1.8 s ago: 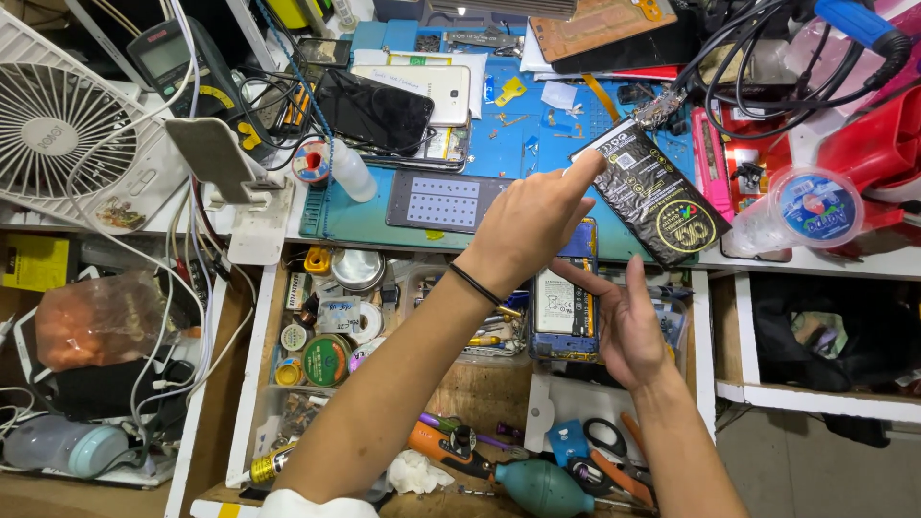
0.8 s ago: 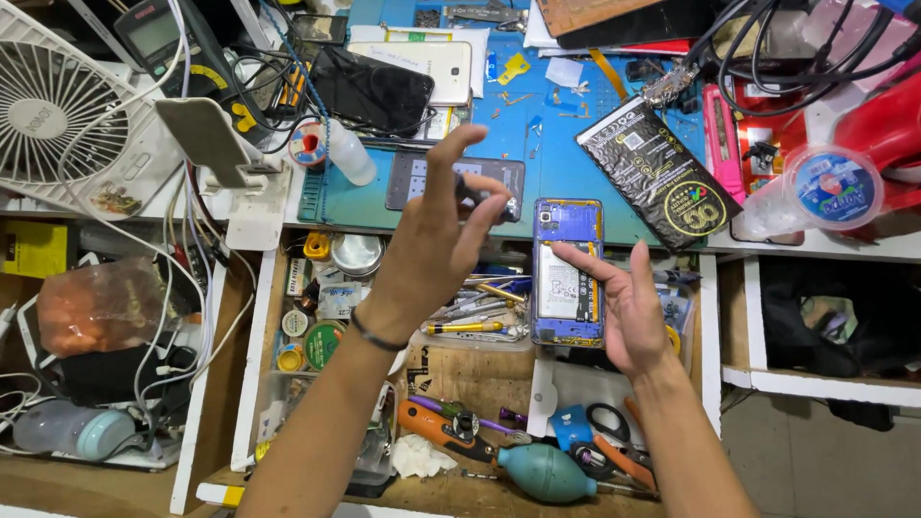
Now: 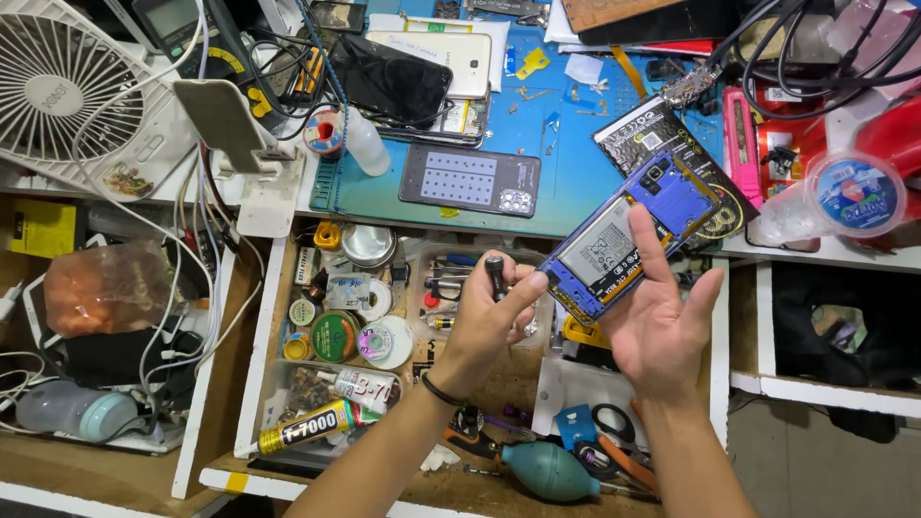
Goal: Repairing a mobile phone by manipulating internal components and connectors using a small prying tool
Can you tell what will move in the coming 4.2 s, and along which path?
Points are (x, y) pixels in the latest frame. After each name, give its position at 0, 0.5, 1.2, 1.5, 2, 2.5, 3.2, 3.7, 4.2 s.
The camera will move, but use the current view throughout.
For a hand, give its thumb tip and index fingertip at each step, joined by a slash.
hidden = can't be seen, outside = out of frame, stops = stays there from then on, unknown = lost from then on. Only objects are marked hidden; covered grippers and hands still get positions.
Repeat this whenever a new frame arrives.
blue phone with exposed battery: (629, 236) (614, 239) (567, 313) (564, 346) (556, 332) (565, 310) (579, 283) stops
small black precision screwdriver: (498, 283) (489, 276) (472, 202) (512, 226) (439, 207) (397, 193) (559, 168) (563, 169) hidden
left hand: (540, 272)/(512, 277) (541, 272)/(504, 271) (523, 230)/(482, 216) (551, 257)/(510, 236) (480, 191)/(463, 219) (416, 182)/(414, 161) (581, 164)/(578, 151) (580, 172)/(575, 159) (598, 176)/(579, 175)
right hand: (724, 278)/(636, 208) (741, 300)/(671, 209) (723, 264)/(599, 231) (670, 341)/(554, 299) (677, 318)/(559, 294) (682, 278)/(572, 263) (667, 247)/(580, 236) stops

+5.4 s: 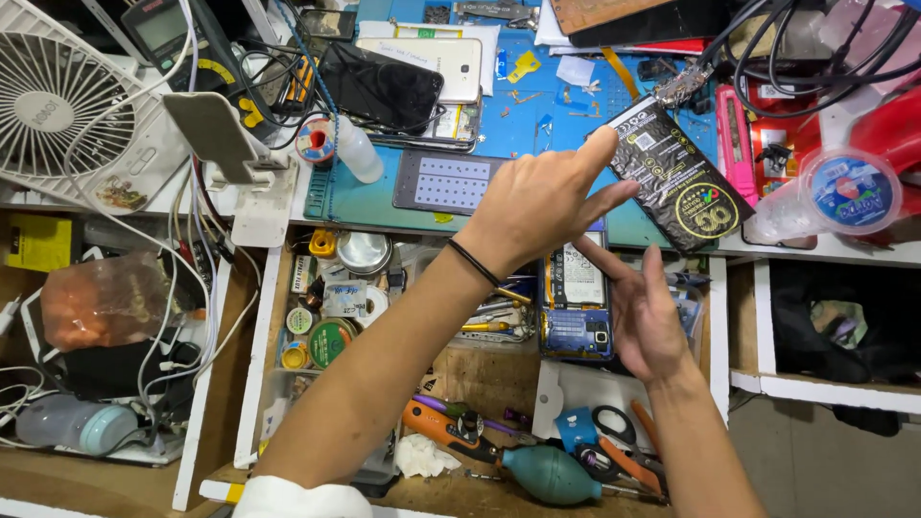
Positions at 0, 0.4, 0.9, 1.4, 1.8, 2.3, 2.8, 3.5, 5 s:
left hand: (636, 187)/(597, 169) (630, 187)/(600, 153) (614, 198)/(593, 151) (616, 198)/(589, 156) (575, 182)/(596, 163) (607, 212)/(610, 190) (587, 189)/(597, 174) (588, 184)/(603, 167) (644, 180)/(604, 165)
right hand: (655, 247)/(568, 235) (656, 254)/(575, 240) (657, 249)/(572, 237) (658, 251)/(567, 237) (657, 250)/(566, 236) (616, 255)/(580, 253) (582, 271)/(573, 271) (582, 271)/(573, 275) (593, 266)/(578, 268)

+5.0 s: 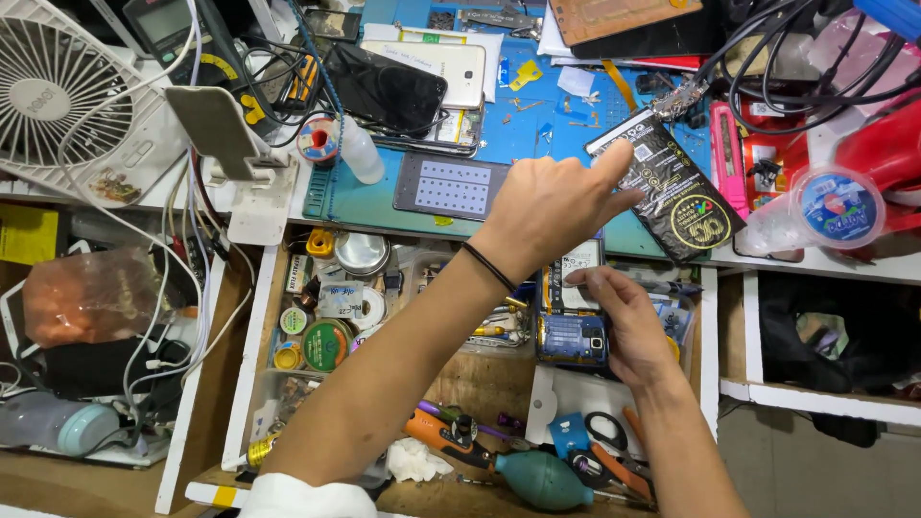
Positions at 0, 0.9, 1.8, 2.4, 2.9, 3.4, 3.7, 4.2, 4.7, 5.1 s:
small black precision screwdriver: hidden hidden hidden hidden hidden (587, 223) (584, 218) (510, 290) (520, 286) (521, 285)
left hand: (642, 191)/(605, 175) (632, 214)/(615, 175) (617, 211)/(615, 155) (592, 191)/(621, 170) (593, 192)/(613, 166) (600, 229)/(617, 203) (601, 221)/(617, 192) (535, 283)/(532, 287) (551, 283)/(549, 286) (552, 281)/(548, 287)
right hand: (589, 274)/(574, 275) (590, 273)/(576, 277) (590, 274)/(575, 276) (589, 274)/(574, 276) (592, 273)/(573, 276) (596, 269)/(574, 279) (599, 269)/(590, 288) (588, 269)/(582, 291) (593, 276)/(589, 302) (604, 227)/(598, 252)

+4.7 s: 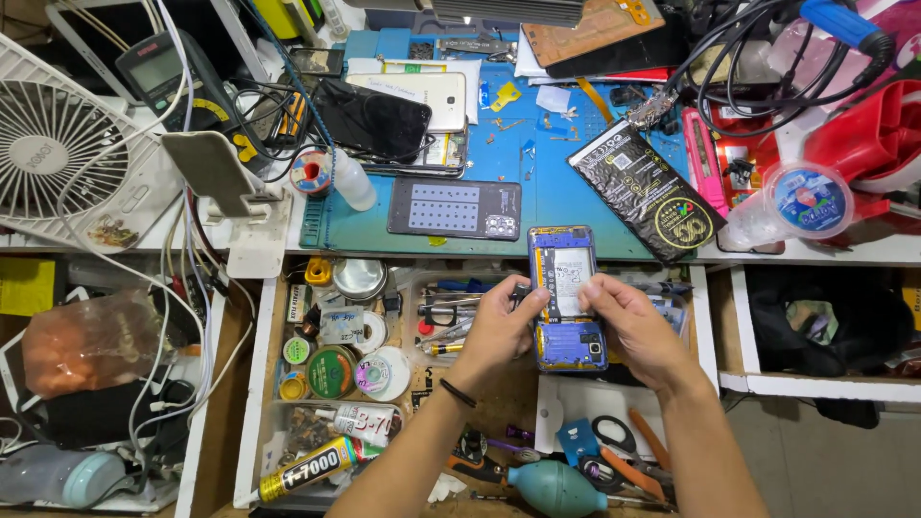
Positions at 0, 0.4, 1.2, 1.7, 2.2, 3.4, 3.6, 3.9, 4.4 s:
small black precision screwdriver: (518, 298) (518, 296) (519, 294) (520, 295) (519, 297) (550, 191) (586, 194) hidden hidden
left hand: (547, 292)/(545, 295) (548, 290)/(544, 296) (550, 292)/(542, 297) (549, 293)/(544, 296) (547, 292)/(544, 295) (569, 192)/(567, 187) (600, 197)/(603, 186) (602, 194)/(607, 181) (616, 205)/(624, 198)
right hand: (587, 282)/(585, 308) (593, 236)/(589, 260) (467, 197)/(457, 190) (494, 188)/(486, 170) (609, 275)/(590, 248) (613, 273)/(558, 254) (620, 268)/(571, 256) stops

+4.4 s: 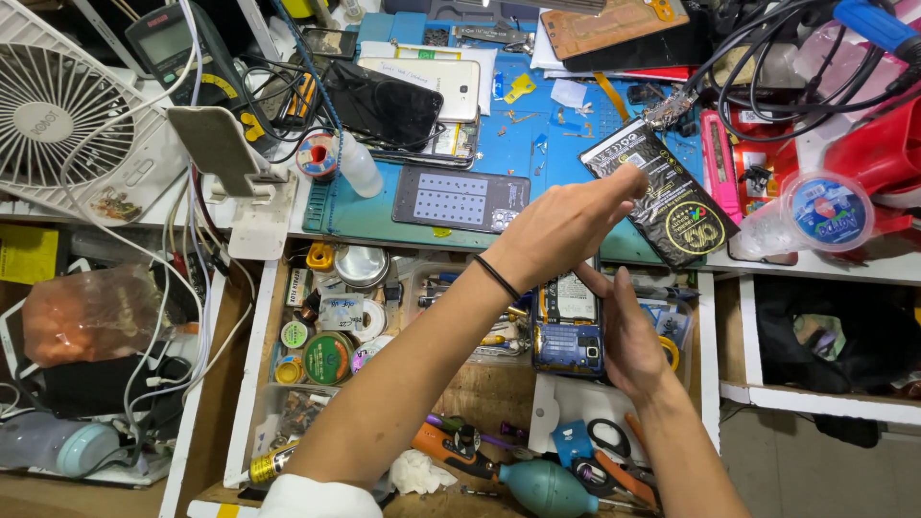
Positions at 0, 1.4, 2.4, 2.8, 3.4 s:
left hand: (625, 206)/(634, 200) (664, 216)/(631, 185) (651, 223)/(633, 185) (638, 212)/(628, 177) (610, 197)/(628, 186)

